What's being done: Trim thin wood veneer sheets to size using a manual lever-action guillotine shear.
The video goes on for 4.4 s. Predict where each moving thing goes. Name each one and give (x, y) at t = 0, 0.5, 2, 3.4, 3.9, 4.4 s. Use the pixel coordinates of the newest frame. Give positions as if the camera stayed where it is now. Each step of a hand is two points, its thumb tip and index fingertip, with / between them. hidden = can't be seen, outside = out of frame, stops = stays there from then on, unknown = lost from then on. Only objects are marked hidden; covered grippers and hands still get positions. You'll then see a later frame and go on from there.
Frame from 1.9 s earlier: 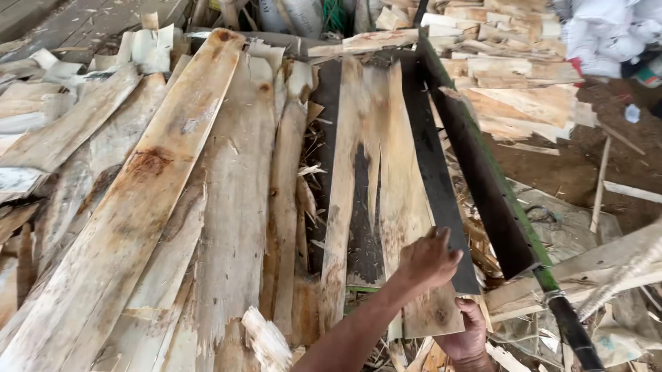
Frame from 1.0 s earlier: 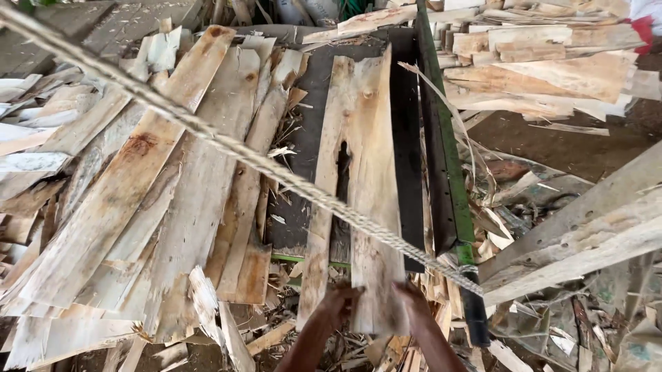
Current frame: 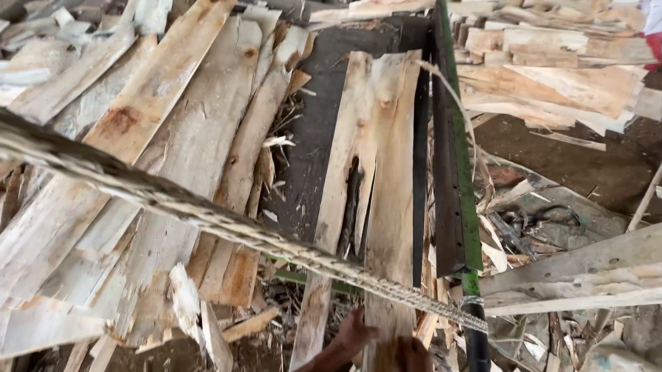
split wood veneer sheet: (383, 191) (386, 175) (377, 185) (383, 178) (389, 181) (382, 156)
green guillotine blade lever with black handle: (455, 181) (455, 181) (436, 157) hidden hidden (425, 170)
left hand: (378, 329)/(363, 305) (381, 320)/(375, 295) (370, 326)/(367, 302) (386, 318)/(369, 296) (391, 315)/(375, 292) (383, 272)/(380, 256)
right hand: (409, 326)/(407, 329) (410, 329)/(405, 331) (452, 330)/(455, 305) unknown

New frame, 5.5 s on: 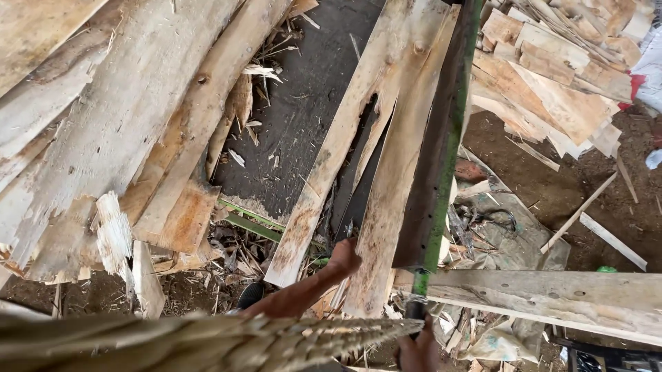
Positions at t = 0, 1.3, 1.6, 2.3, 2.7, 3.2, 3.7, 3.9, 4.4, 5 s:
split wood veneer sheet: (393, 134) (392, 118) (398, 112) (388, 136) (374, 144) (378, 140) (372, 136) (375, 139) (357, 125) (337, 134)
green guillotine blade lever with black handle: (435, 160) (430, 156) (442, 153) (449, 163) (457, 176) (454, 181) stops
left hand: (353, 255)/(360, 239) (358, 232)/(360, 220) (361, 224)/(364, 213) (344, 252)/(342, 231) (316, 283)/(300, 253) (346, 297)/(340, 257) (332, 247)/(329, 241) (318, 253)/(328, 235) (259, 243)/(268, 232) (242, 245)/(235, 227)
right hand: (398, 323)/(411, 309) (397, 324)/(413, 309) (412, 314)/(406, 309) (405, 334)/(419, 321) (420, 343)/(442, 288) (427, 351)/(409, 318) (314, 300)/(304, 297) (320, 277)/(301, 276) (337, 278)/(355, 260) (340, 318)/(344, 308)

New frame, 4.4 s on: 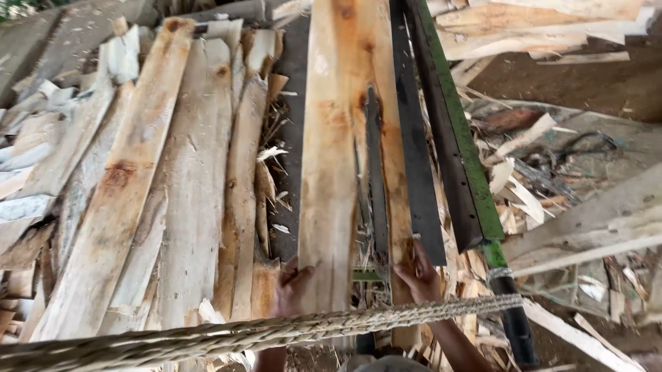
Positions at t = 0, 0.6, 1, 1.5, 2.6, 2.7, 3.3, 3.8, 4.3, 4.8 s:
split wood veneer sheet: (346, 139) (346, 152) (345, 139) (333, 151) (346, 150) (344, 144) (341, 159) (349, 158) stops
bunch of thin veneer offcuts: hidden (486, 161) (486, 161) (478, 161) (544, 95) (544, 95) hidden hidden hidden hidden
tan veneer scrap piece: hidden hidden hidden hidden (480, 185) (503, 132) hidden hidden hidden hidden
left hand: (318, 271)/(322, 259) (317, 277)/(305, 266) (382, 298)/(372, 275) (376, 289)/(363, 281) (375, 275)/(366, 265) (377, 269)/(370, 260) (390, 281)/(378, 269) (338, 279)/(318, 273) (342, 260)/(339, 252) (350, 255)/(346, 233)
right hand: (403, 269)/(414, 246) (436, 304)/(438, 293) (444, 262)/(435, 262) (468, 212)/(462, 211) (477, 200)/(474, 211) (491, 166)/(503, 166) (433, 286)/(426, 286) (422, 293)/(423, 285) (447, 326)/(444, 308) (438, 293)/(440, 279)

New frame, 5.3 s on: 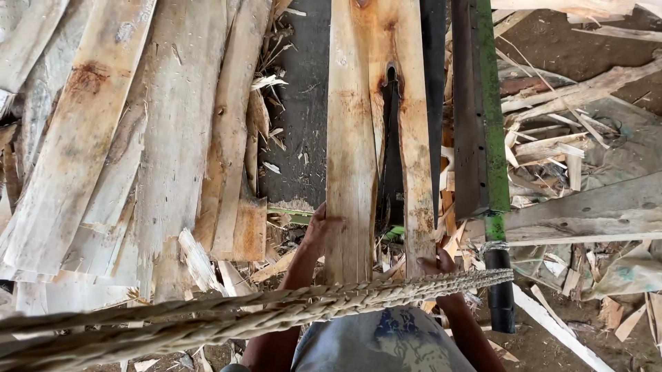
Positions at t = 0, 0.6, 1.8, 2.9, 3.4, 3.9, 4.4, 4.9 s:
split wood veneer sheet: (364, 114) (363, 109) (359, 107) (342, 118) (371, 99) (372, 105) (407, 74) (406, 94)
left hand: (344, 222)/(341, 202) (335, 262)/(337, 242) (331, 283)/(330, 263) (321, 265)/(323, 264) (345, 223)/(350, 216) (323, 194)/(341, 189) (427, 190)/(418, 160) (356, 223)/(340, 208)
right hand: (419, 260)/(435, 247) (420, 256)/(437, 245) (444, 248)/(434, 239) (348, 252)/(363, 260) (357, 256)/(371, 250) (411, 290)/(439, 273) (381, 288)/(382, 286) (459, 265)/(448, 259)

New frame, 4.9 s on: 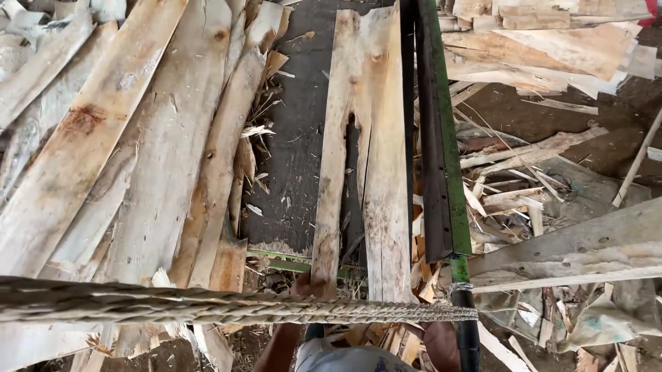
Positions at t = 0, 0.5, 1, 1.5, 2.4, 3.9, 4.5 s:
split wood veneer sheet: (378, 150) (379, 147) (376, 137) (378, 134) (380, 127) (378, 147) (377, 160)
green guillotine blade lever with black handle: (443, 155) (443, 155) (443, 155) (431, 147) (417, 145) (410, 165) (431, 164)
left hand: (329, 270)/(314, 254) (358, 286)/(361, 286) (385, 279)/(378, 268) (379, 270)/(375, 248) (382, 259)/(377, 248) (387, 249)/(377, 241) (380, 277)/(363, 259)
right hand: (431, 314)/(420, 308) (408, 317)/(407, 303) (469, 297)/(446, 293) (440, 321)/(459, 285) (438, 326)/(457, 289) (423, 330)/(440, 307) (443, 328)/(432, 310)

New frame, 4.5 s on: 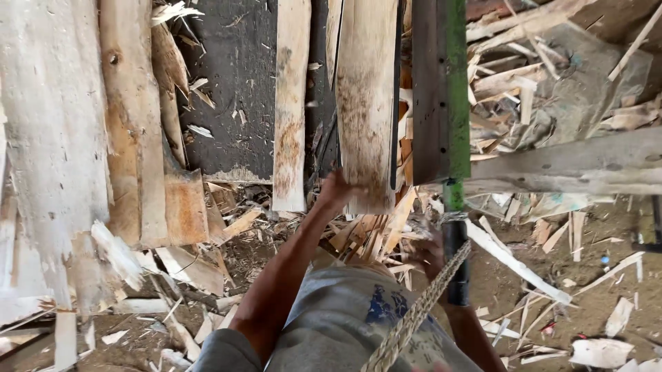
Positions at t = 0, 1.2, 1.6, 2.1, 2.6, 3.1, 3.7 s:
split wood veneer sheet: (362, 41) (358, 43) (357, 36) (360, 14) (351, 27) (355, 49) (63, 6)
left hand: (364, 193)/(346, 172) (357, 217)/(344, 211) (351, 225)/(344, 217) (355, 219)/(347, 202) (280, 179)/(252, 159) (281, 167)/(279, 163) (133, 256)/(127, 269)
right hand: (433, 248)/(420, 226) (384, 209)/(382, 205) (407, 192)/(399, 193) (405, 236)/(390, 235) (370, 225)/(365, 208) (362, 242)/(364, 229) (313, 212)/(311, 191)

